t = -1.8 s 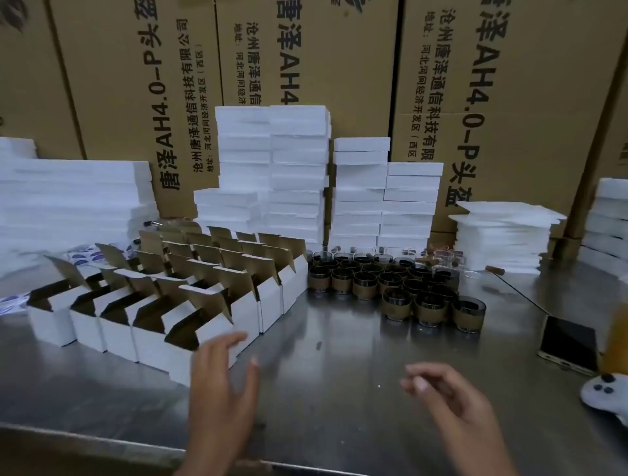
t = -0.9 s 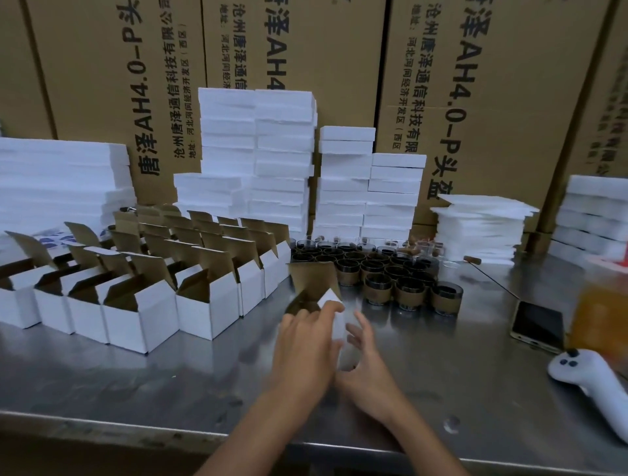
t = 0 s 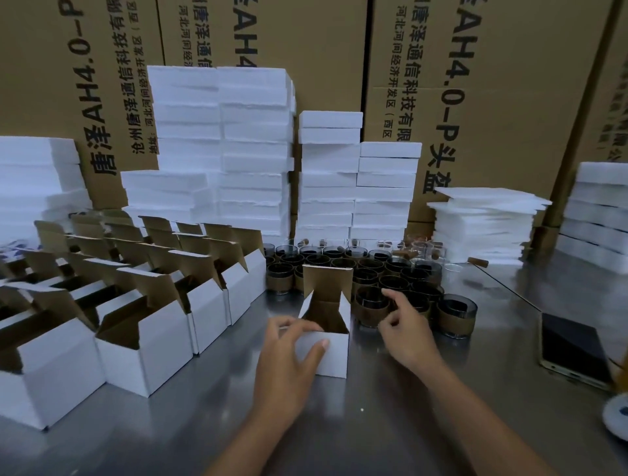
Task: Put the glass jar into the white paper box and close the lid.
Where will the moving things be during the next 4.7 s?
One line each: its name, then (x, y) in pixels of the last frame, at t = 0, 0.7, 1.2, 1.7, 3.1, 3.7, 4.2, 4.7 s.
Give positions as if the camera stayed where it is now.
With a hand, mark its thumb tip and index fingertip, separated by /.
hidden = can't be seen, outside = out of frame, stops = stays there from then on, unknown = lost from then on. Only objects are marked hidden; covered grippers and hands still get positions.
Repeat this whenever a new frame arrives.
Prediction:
white paper box: (325, 333) (325, 323) (325, 309) stops
glass jar with brown sleeve: (371, 306) (391, 329) (349, 338) (357, 327) (353, 339) (348, 333) (347, 332) (358, 335)
left hand: (325, 338)/(323, 332) (319, 324)/(318, 308) (335, 335)/(346, 328) (328, 332)/(343, 319) (326, 329)/(352, 327) (341, 349)/(333, 309) (339, 341)/(333, 309) (331, 340)/(344, 319)
right hand: (382, 319)/(382, 286) (376, 321)/(398, 310) (353, 332)/(349, 311) (367, 319)/(350, 322) (321, 353)/(358, 311) (326, 359)/(352, 311) (326, 360)/(357, 307) (366, 318)/(352, 329)

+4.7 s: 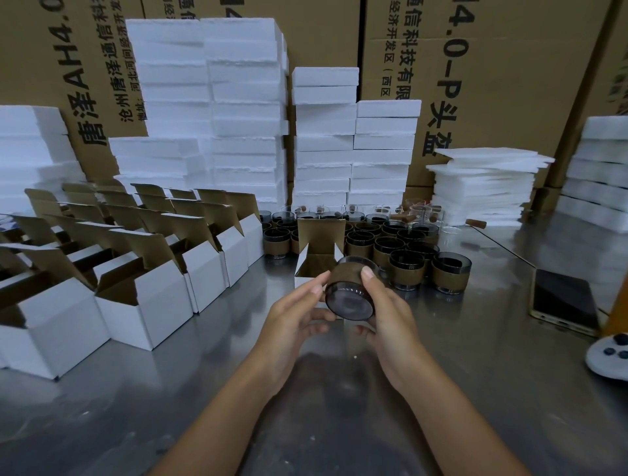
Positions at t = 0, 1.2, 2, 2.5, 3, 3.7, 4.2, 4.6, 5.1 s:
white paper box: (318, 266) (317, 281) (346, 313) (343, 315) (344, 310) (343, 313) (341, 319) (341, 321) (336, 318)
glass jar with brown sleeve: (351, 289) (347, 274) (355, 268) (358, 271) (344, 290) (343, 295) hidden hidden hidden
left hand: (324, 291)/(337, 273) (313, 295)/(314, 276) (336, 307)/(334, 306) (339, 308)/(332, 305) (339, 308)/(331, 306) (325, 289)/(309, 263) (320, 292)/(328, 280) (320, 282)/(329, 276) (310, 299)/(320, 275)
right hand: (359, 272)/(345, 285) (330, 296)/(364, 253) (339, 285)/(383, 236) (342, 295)/(354, 291) (343, 296)/(341, 308) (355, 293)/(374, 259) (370, 274)/(353, 273) (339, 286)/(345, 273) (353, 293)/(342, 279)

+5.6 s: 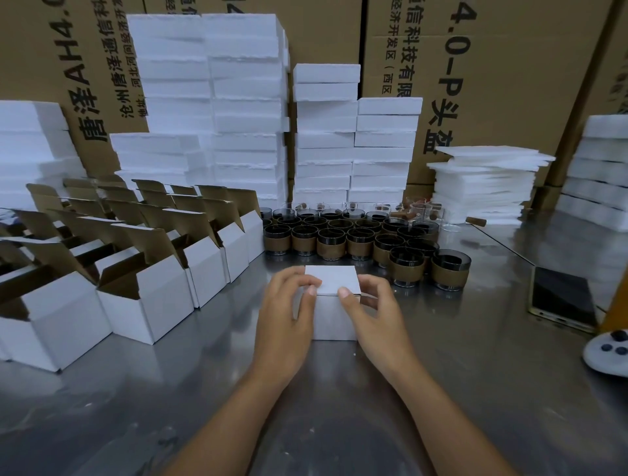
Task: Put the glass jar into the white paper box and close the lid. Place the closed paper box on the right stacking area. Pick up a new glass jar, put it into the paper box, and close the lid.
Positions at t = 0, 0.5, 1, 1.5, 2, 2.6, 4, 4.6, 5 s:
white paper box: (333, 304) (318, 301) (340, 300) (413, 207) (484, 226) (469, 228) stops
white paper box: (145, 293) (145, 293) (145, 293) (145, 293) (145, 293) (145, 293) (153, 300) (296, 262) (319, 250)
left hand: (311, 283)/(322, 283) (341, 305)/(319, 281) (313, 281)/(333, 273) (314, 280)/(320, 274) (312, 288)/(320, 283) (311, 291)/(319, 286) (154, 302)/(145, 280) (334, 296)/(326, 268) (349, 268)/(342, 248)
right hand: (339, 288)/(349, 277) (344, 287)/(337, 279) (310, 308)/(361, 257) (399, 204)/(430, 176) (459, 223)/(493, 211) (461, 196)/(481, 190) (359, 296)/(351, 297) (376, 287)/(369, 273) (395, 289)/(408, 252)

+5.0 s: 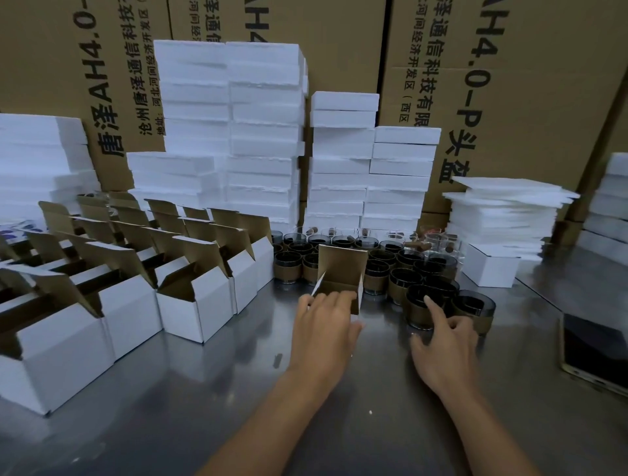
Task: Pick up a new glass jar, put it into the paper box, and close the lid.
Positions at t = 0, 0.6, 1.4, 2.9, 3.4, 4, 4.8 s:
white paper box: (337, 294) (340, 313) stops
glass jar with brown sleeve: (427, 307) (410, 313) (361, 323) (356, 331) (355, 326) (362, 336) (364, 328)
left hand: (366, 312)/(359, 288) (339, 331)/(346, 328) (336, 325)/(350, 316) (342, 320)/(358, 313) (354, 352)/(342, 299) (347, 335)/(356, 320) (320, 313)/(330, 298)
right hand: (413, 332)/(428, 293) (394, 304)/(428, 291) (367, 319)/(353, 315) (328, 352)/(361, 304) (336, 353)/(365, 302) (358, 318)/(350, 317) (344, 331)/(371, 304)

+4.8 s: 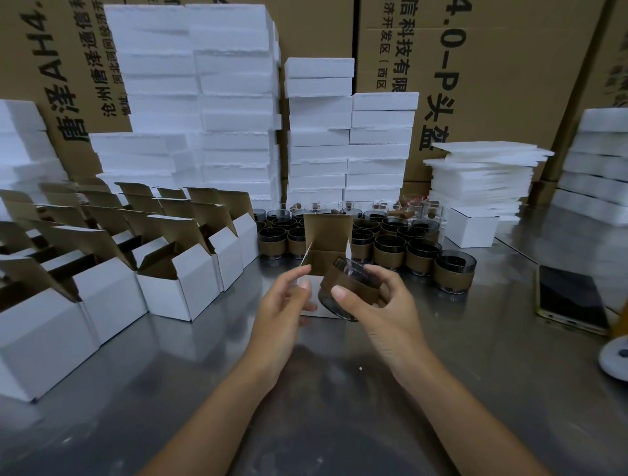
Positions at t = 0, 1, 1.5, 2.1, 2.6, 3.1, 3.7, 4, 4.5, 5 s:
white paper box: (322, 272) (347, 315) (349, 314) (351, 313) (351, 313) (350, 316) (344, 319) (336, 317) (318, 310) (366, 259)
glass jar with brown sleeve: (349, 290) (359, 266) (354, 274) (351, 295) (351, 295) hidden hidden hidden hidden hidden
left hand: (305, 279)/(314, 264) (341, 309)/(337, 308) (344, 310)/(333, 306) (336, 298)/(333, 276) (329, 290)/(345, 293) (315, 280)/(333, 278) (329, 295)/(327, 276) (324, 300)/(311, 253) (313, 297)/(296, 263) (306, 270)/(307, 271)
right hand: (330, 293)/(355, 266) (335, 284)/(374, 232) (338, 295)/(346, 287) (376, 268)/(361, 256) (356, 290)/(366, 249) (379, 258)/(355, 272) (341, 288)/(339, 279) (356, 293)/(336, 265) (306, 337)/(326, 275) (355, 280)/(382, 228)

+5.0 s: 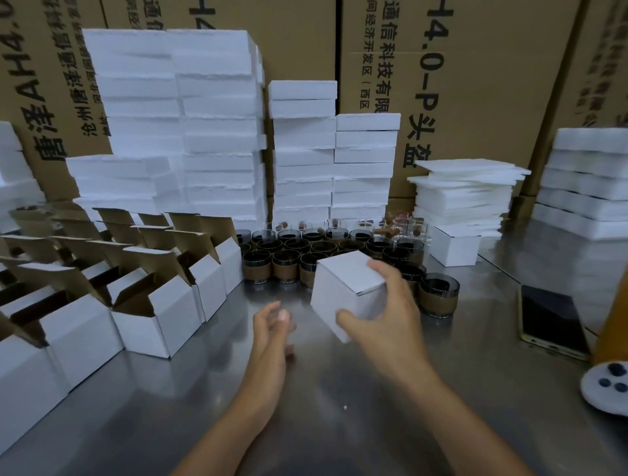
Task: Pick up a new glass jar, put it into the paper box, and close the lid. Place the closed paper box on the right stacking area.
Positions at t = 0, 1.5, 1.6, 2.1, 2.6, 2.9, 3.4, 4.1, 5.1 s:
white paper box: (348, 293) (422, 245) stops
white paper box: (157, 312) (157, 312) (157, 312) (157, 312) (157, 312) (157, 312) (156, 310) (304, 305) (308, 296)
left hand: (289, 303)/(290, 301) (307, 328)/(317, 328) (306, 329)/(317, 327) (307, 332)/(316, 335) (304, 312)/(312, 315) (257, 308)/(265, 308) (145, 326)/(143, 306) (308, 303)/(308, 294) (326, 347)/(334, 354)
right hand: (339, 312)/(365, 257) (407, 253)/(446, 237) (408, 254)/(442, 237) (408, 239)/(446, 228) (318, 306)/(325, 274) (337, 335)/(332, 323) (335, 337)/(328, 335) (348, 325)/(340, 317) (416, 295)/(453, 285)

